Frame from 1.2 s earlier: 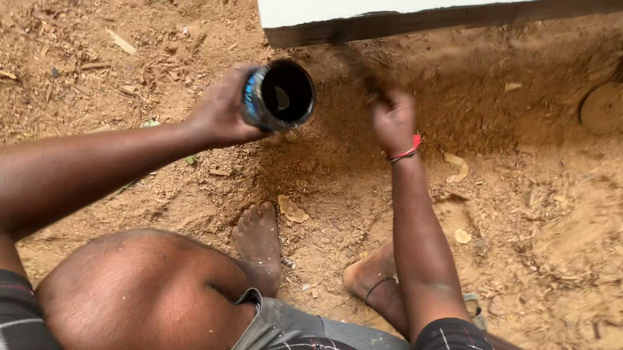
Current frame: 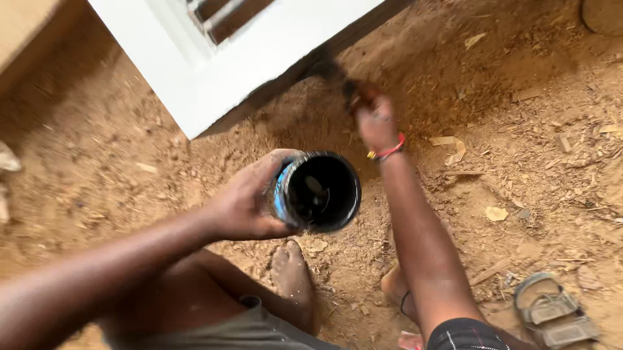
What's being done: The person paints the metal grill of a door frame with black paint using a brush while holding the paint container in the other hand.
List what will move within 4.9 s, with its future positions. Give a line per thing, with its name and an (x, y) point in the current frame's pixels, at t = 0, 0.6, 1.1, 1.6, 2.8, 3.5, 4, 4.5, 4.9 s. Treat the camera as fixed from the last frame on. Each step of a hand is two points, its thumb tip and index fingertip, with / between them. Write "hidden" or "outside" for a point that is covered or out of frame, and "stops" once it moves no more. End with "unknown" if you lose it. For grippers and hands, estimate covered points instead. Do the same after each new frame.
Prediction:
open black paint can with blue label: (316, 192) (305, 128) (368, 158) (352, 177) (390, 227) (366, 222) (392, 198) (369, 185) (371, 184)
black paintbrush: (342, 84) (394, 48) (314, 110) (365, 75) (332, 89) (384, 57) (287, 132) (335, 96) (324, 107)
left hand: (304, 230)/(304, 157) (326, 165)/(285, 114) (371, 196)/(350, 127) (358, 216)/(336, 149) (373, 247)/(368, 175) (359, 249)/(338, 176) (377, 229)/(364, 156) (363, 217)/(343, 149) (364, 218)/(345, 150)
right hand: (349, 107)/(341, 93) (400, 67)/(402, 51) (343, 116)/(338, 103) (374, 102)/(375, 97) (341, 102)/(334, 89) (382, 84)/(379, 76) (318, 126)/(315, 121) (337, 120)/(342, 112) (342, 123)/(341, 115)

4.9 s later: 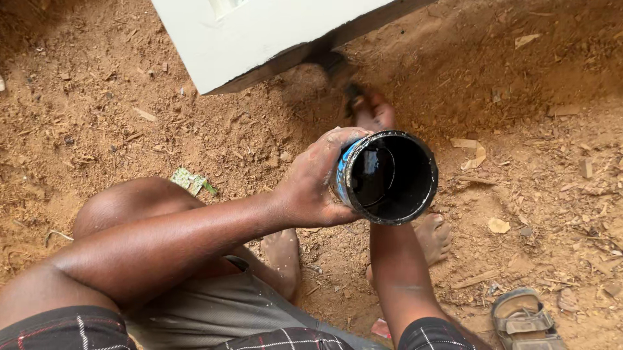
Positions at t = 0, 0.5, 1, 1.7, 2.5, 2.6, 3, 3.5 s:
open black paint can with blue label: (387, 178) (382, 187) (387, 188) (383, 190) (362, 186) (369, 190) (427, 208) (322, 188)
black paintbrush: (345, 82) (522, 25) (434, 60) (357, 74) (526, 12) (457, 26) (307, 95) (509, 1)
left hand: (372, 211)/(368, 137) (368, 218)/(367, 145) (373, 219)/(371, 146) (368, 225)/(364, 144) (356, 225)/(350, 141) (362, 226)/(356, 139) (401, 245)/(404, 145) (337, 233)/(296, 129)
right hand: (360, 103)/(361, 93) (515, 37)/(511, 30) (460, 74)/(457, 71) (353, 100)/(353, 84) (521, 20)/(519, 14) (448, 50)/(452, 44) (366, 94)/(361, 82) (502, 35)/(507, 26)

